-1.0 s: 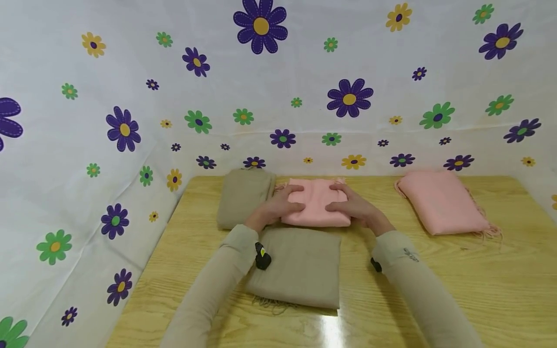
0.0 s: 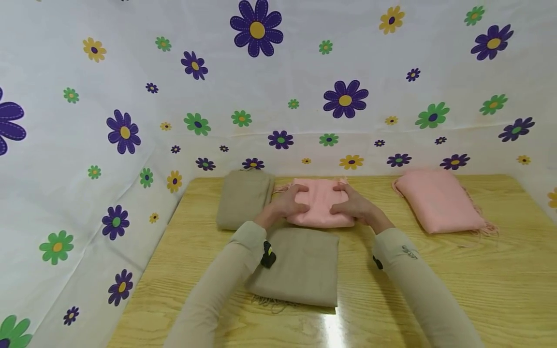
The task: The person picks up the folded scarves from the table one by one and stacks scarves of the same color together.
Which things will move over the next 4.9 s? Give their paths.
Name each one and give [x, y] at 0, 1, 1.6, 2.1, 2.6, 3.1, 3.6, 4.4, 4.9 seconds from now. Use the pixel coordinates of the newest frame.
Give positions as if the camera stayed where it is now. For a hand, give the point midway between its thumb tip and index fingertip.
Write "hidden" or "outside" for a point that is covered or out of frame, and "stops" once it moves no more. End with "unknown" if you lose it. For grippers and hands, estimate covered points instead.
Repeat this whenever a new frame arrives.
folded pink fringed scarf: [320, 203] [332, 205] [334, 205] [338, 205] [341, 205] [342, 206] [341, 206] [346, 206] [347, 206]
left hand: [298, 196] [309, 196] [311, 196] [315, 197] [318, 197] [319, 197] [318, 198] [322, 198] [324, 198]
right hand: [320, 197] [330, 197] [332, 197] [337, 199] [339, 200] [340, 200] [340, 200] [344, 200] [346, 200]

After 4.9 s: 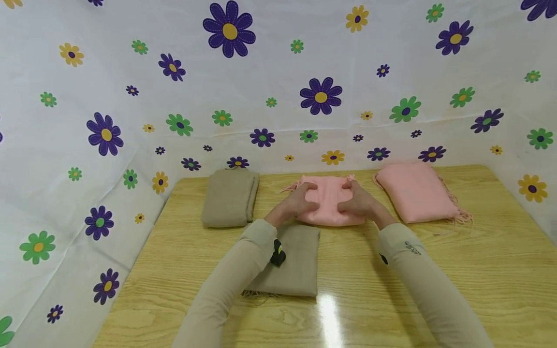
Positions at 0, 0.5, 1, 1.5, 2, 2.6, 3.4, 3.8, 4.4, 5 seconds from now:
folded pink fringed scarf: [329, 201] [334, 201] [338, 200] [343, 199] [342, 199] [341, 201] [343, 202] [342, 199] [343, 193] [347, 190]
left hand: [307, 194] [312, 193] [315, 193] [319, 192] [318, 192] [317, 193] [318, 193] [316, 189] [316, 184] [318, 183]
right hand: [328, 195] [332, 195] [336, 193] [341, 190] [342, 191] [343, 193] [344, 195] [344, 191] [347, 186] [352, 183]

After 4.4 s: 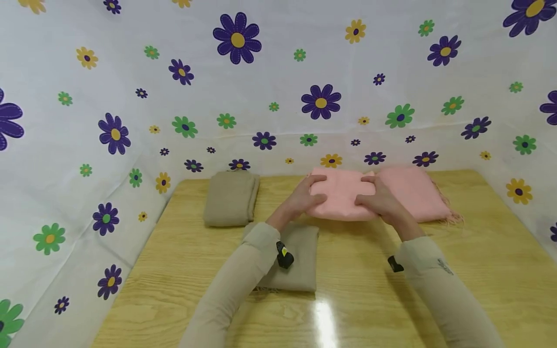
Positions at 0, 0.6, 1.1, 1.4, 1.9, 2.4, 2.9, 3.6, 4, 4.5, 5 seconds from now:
folded pink fringed scarf: [341, 194] [346, 191] [349, 192] [351, 191] [352, 194] [353, 195] [353, 198] [353, 201] [351, 204] [354, 211] [359, 211]
left hand: [315, 185] [317, 184] [322, 187] [324, 186] [324, 188] [324, 190] [324, 192] [323, 195] [322, 198] [323, 206] [325, 204]
right hand: [345, 188] [350, 185] [355, 185] [357, 185] [357, 188] [358, 190] [358, 192] [358, 194] [357, 196] [360, 199] [368, 199]

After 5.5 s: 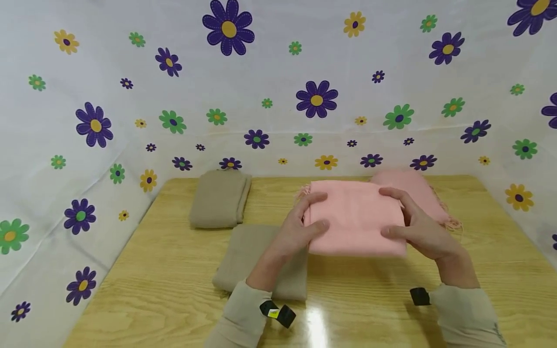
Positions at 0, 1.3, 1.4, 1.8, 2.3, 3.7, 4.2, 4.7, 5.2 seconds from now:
folded pink fringed scarf: [355, 218] [356, 228] [356, 228] [356, 228] [355, 231] [355, 233] [356, 236] [356, 240] [357, 246]
left hand: [317, 206] [317, 211] [317, 211] [316, 211] [317, 214] [315, 216] [315, 218] [317, 222] [319, 228]
right hand: [366, 207] [368, 223] [369, 223] [368, 224] [368, 228] [367, 227] [366, 228] [367, 233] [365, 236]

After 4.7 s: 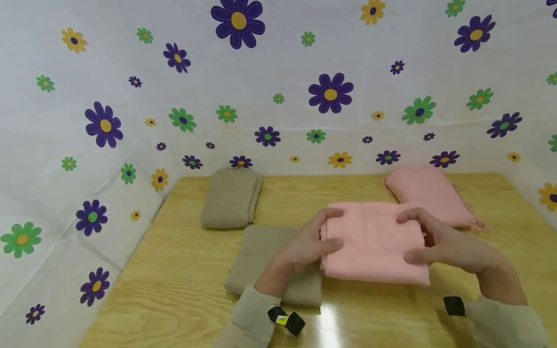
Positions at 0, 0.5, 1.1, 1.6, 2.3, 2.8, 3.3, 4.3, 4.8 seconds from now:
folded pink fringed scarf: [373, 242] [375, 249] [377, 255] [377, 258] [378, 266] stops
left hand: [331, 223] [334, 229] [337, 238] [339, 242] [340, 250] stops
right hand: [385, 234] [383, 238] [383, 244] [383, 248] [384, 257] stops

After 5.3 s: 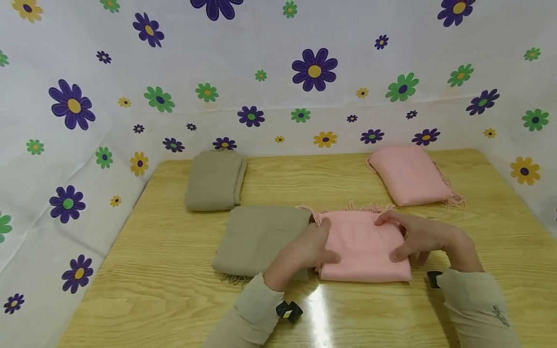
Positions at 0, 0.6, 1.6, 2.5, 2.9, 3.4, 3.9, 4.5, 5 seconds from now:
left hand: [322, 232] [318, 228] [315, 232] [346, 210] [352, 189] [352, 181] [357, 180] [362, 175] [364, 170]
right hand: [366, 236] [366, 236] [365, 237] [381, 201] [396, 180] [402, 175] [397, 176] [395, 182] [394, 182]

